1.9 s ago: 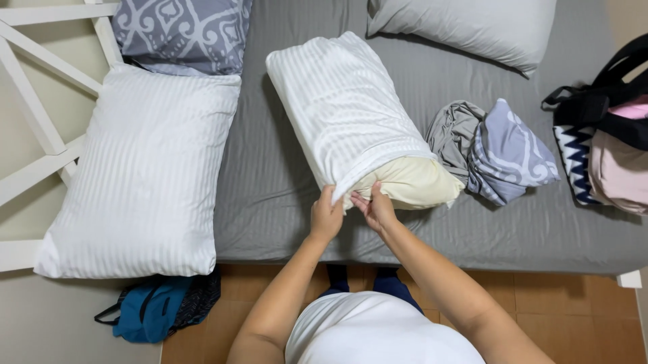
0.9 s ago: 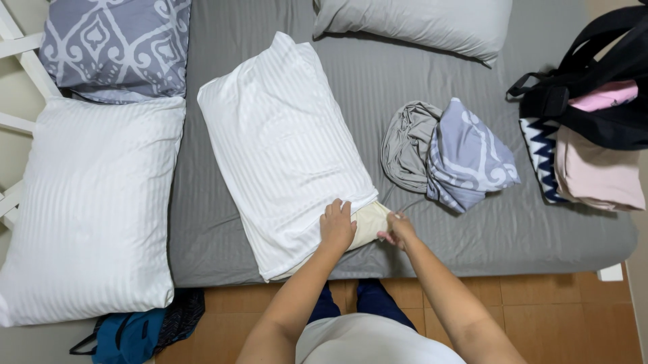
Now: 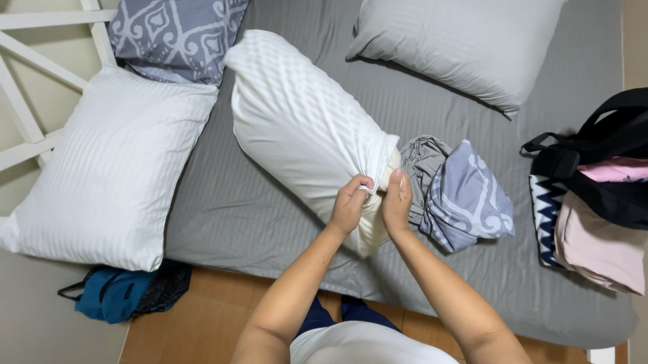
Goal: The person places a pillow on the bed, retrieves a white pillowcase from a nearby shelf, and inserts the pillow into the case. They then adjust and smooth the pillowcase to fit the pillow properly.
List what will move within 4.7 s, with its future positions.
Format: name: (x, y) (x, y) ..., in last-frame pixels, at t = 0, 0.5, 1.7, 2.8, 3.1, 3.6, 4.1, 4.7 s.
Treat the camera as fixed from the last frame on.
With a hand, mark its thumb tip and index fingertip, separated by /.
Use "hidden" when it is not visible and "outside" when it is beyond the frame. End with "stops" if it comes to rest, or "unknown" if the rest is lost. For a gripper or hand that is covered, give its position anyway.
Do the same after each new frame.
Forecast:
cream pillow in white striped pillowcase: (309, 136) (293, 153) (280, 173) (309, 174) (301, 170) (291, 139) (290, 166) (287, 179)
left hand: (366, 191)/(371, 191) (381, 199)/(366, 188) (389, 234)/(388, 226) (242, 114)/(250, 127) (251, 101)/(253, 112) (220, 125)/(229, 129) (222, 188)/(228, 194) (215, 192)/(215, 201)
right hand: (398, 173)/(381, 173) (379, 221)/(376, 218) (310, 190)/(321, 168) (298, 171)/(330, 148) (303, 165)/(316, 158) (313, 172)/(318, 169) (295, 219)/(308, 210) (220, 194)/(233, 197)

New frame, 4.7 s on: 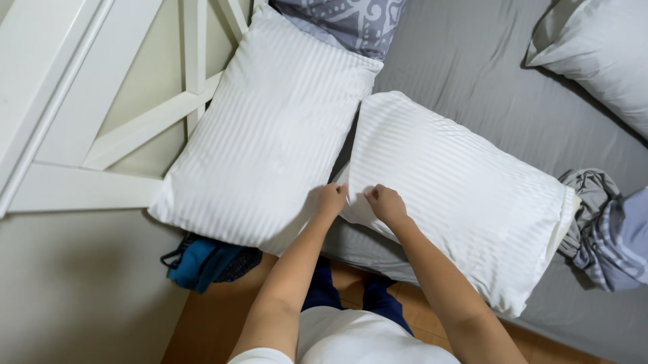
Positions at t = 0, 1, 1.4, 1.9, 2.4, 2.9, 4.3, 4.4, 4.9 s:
cream pillow in white striped pillowcase: (454, 194) (460, 197) (452, 186) (450, 188) (450, 195) (453, 195) (442, 203) (442, 208) (429, 210)
left hand: (346, 184)/(340, 193) (400, 143)/(400, 149) (387, 142)/(387, 142) (379, 115)/(371, 130) (357, 109)/(361, 108) (387, 111)/(383, 118) (439, 154)/(438, 146) (452, 170)/(450, 167) (472, 195)/(465, 185)
right hand: (365, 193)/(374, 197) (404, 171)/(406, 173) (412, 132)/(416, 135) (403, 109)/(405, 111) (416, 97)/(419, 107) (421, 95)/(414, 115) (491, 177)/(490, 179) (503, 188)/(503, 189) (529, 213)/(543, 214)

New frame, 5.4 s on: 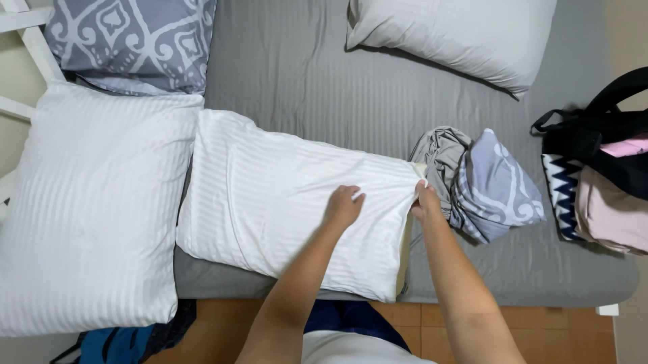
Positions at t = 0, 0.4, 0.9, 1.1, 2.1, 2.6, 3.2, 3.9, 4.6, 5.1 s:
cream pillow in white striped pillowcase: (300, 207) (304, 208) (308, 192) (316, 192) (340, 201) (347, 181) (330, 172) (397, 197) (351, 165) (346, 159)
left hand: (362, 190)/(356, 185) (415, 205)/(393, 187) (394, 182)/(387, 179) (386, 178)/(379, 176) (453, 181)/(448, 178) (444, 203)/(437, 203) (398, 256)/(389, 251) (470, 237)/(473, 233) (318, 193)/(330, 205) (333, 154)/(341, 159)
right hand: (420, 178)/(417, 176) (416, 179)/(416, 182) (418, 170)/(417, 168) (420, 171)/(415, 171) (429, 200)/(422, 189) (428, 209)/(421, 199) (410, 231)/(401, 234) (451, 249)/(450, 223) (463, 185)/(449, 183) (504, 201)/(491, 189)

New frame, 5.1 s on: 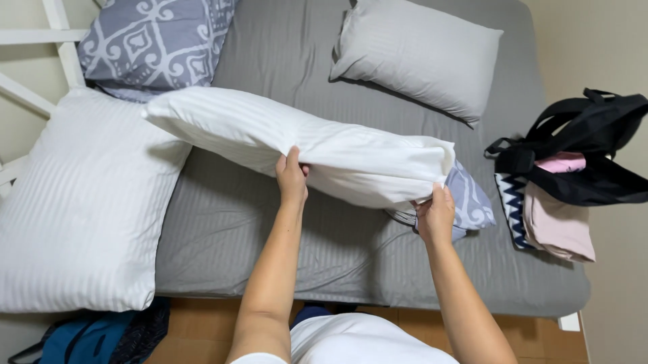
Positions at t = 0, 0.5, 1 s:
cream pillow in white striped pillowcase: (304, 150) (266, 178) (280, 179)
right hand: (439, 184)/(428, 176) (422, 206)/(411, 200) (411, 192)/(403, 189)

